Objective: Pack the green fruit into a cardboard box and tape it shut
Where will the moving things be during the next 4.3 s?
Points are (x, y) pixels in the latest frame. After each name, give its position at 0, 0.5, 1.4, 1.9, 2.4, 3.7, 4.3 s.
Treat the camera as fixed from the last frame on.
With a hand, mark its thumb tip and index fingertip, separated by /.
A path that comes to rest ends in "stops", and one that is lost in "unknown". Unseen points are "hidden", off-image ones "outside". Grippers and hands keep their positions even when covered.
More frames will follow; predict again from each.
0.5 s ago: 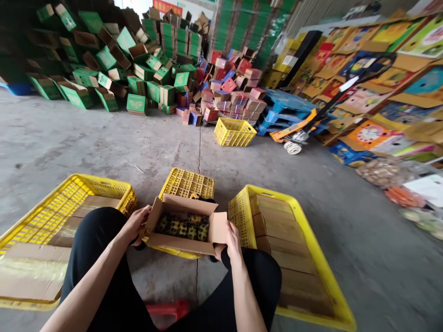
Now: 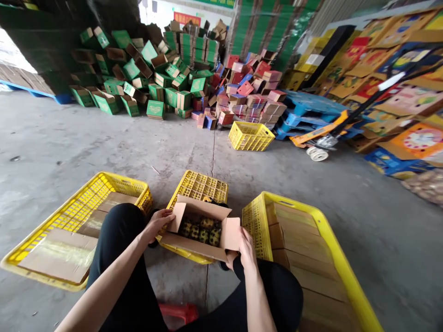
right hand: (238, 224)/(233, 225) (235, 225)/(228, 224) (229, 241)/(219, 227) (225, 251)/(220, 227) (222, 236)/(221, 229) (226, 224)/(228, 216) (225, 223)/(226, 223)

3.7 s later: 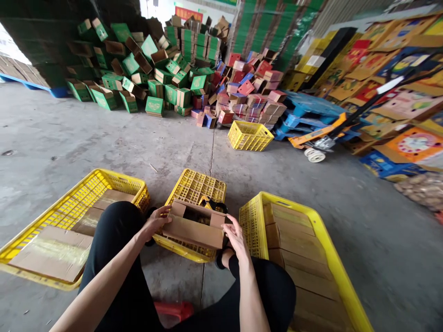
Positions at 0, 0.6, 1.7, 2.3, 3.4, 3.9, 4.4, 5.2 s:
brown cardboard box: (195, 226) (195, 227) (196, 226) (194, 225) (187, 215) (193, 215) (197, 218) (193, 214)
left hand: (172, 218)/(172, 207) (171, 219)/(172, 207) (173, 219)/(174, 207) (175, 219)/(175, 208) (179, 216)/(175, 206) (183, 212)/(178, 208) stops
right hand: (224, 223)/(225, 215) (222, 222)/(223, 222) (219, 226)/(223, 228) (218, 225)/(214, 222) (198, 242)/(202, 218) (210, 218)/(216, 207) (214, 218)/(221, 214) (212, 208)/(219, 206)

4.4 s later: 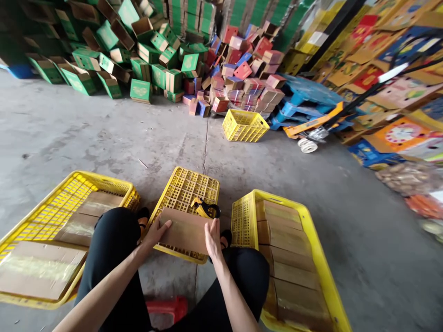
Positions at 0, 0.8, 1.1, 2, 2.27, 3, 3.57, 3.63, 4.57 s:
brown cardboard box: (185, 231) (180, 228) (177, 226) (163, 231) (155, 233) (135, 235) stops
yellow tape dispenser: (205, 208) (202, 205) (199, 203) (178, 215) (176, 217) (175, 218) (172, 217) (171, 217) (175, 221)
left hand: (170, 220)/(167, 214) (169, 218)/(164, 207) (169, 218)/(165, 208) (167, 218)/(165, 206) (165, 213)/(161, 206) (155, 209)/(156, 215) (156, 206)/(152, 213) (157, 206)/(152, 213) unknown
right hand: (204, 224)/(211, 216) (203, 212)/(210, 208) (197, 205)/(201, 203) (177, 208)/(185, 220) (171, 212)/(181, 220) (169, 216)/(177, 223) (166, 214)/(177, 220) (165, 214)/(177, 220) (170, 220)/(182, 224)

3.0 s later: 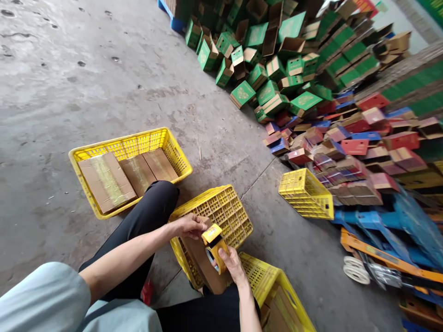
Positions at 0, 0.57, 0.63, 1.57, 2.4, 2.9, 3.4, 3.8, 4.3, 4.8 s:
brown cardboard box: (206, 263) (206, 263) (206, 263) (206, 263) (204, 256) (206, 259) (207, 264) (208, 269) (209, 275) (226, 284)

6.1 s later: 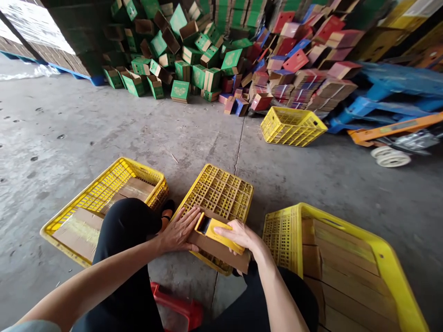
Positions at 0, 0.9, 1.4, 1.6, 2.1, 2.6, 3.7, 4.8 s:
brown cardboard box: (217, 242) (219, 242) (218, 241) (218, 240) (212, 234) stops
yellow tape dispenser: (221, 233) (227, 237) (237, 243) (238, 244) (232, 239) (241, 246) (244, 253) (256, 264)
left hand: (200, 253)/(203, 214) (204, 259)/(208, 219) (204, 259)/(211, 223) (209, 262)/(215, 228) (202, 250)/(213, 220) (202, 249)/(213, 221) (212, 259)/(223, 229) (214, 266)/(229, 236)
right hand: (215, 228)/(223, 238) (220, 236)/(229, 242) (232, 237)/(240, 248) (232, 238)/(241, 249) (226, 233)/(236, 245) (236, 239)/(243, 252) (240, 248)/(251, 258) (251, 257)/(260, 270)

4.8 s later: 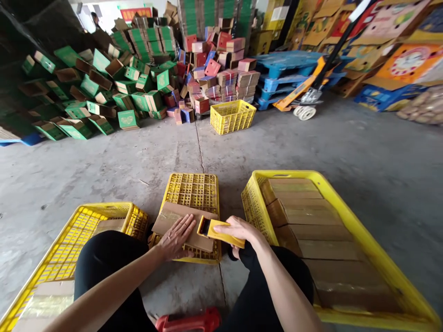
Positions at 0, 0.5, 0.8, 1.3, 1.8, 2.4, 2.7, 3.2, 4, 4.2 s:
yellow tape dispenser: (221, 231) (226, 235) (226, 235) (228, 236) (237, 241) (239, 242) (249, 246) (251, 248) (255, 251) (254, 250)
left hand: (195, 255)/(196, 221) (201, 258)/(202, 226) (200, 256)/(202, 226) (205, 260)/(206, 226) (205, 259)/(207, 226) (214, 260)/(215, 229) (214, 262)/(216, 229) (209, 269)/(220, 244) (211, 254)/(213, 246) (211, 254)/(213, 246)
right hand: (215, 228)/(225, 235) (220, 231)/(229, 238) (220, 230)/(231, 237) (221, 232)/(231, 239) (231, 236)/(241, 245) (233, 238)/(244, 249) (242, 239)/(251, 253) (242, 241)/(254, 252) (248, 245)/(254, 256) (250, 246)/(255, 257)

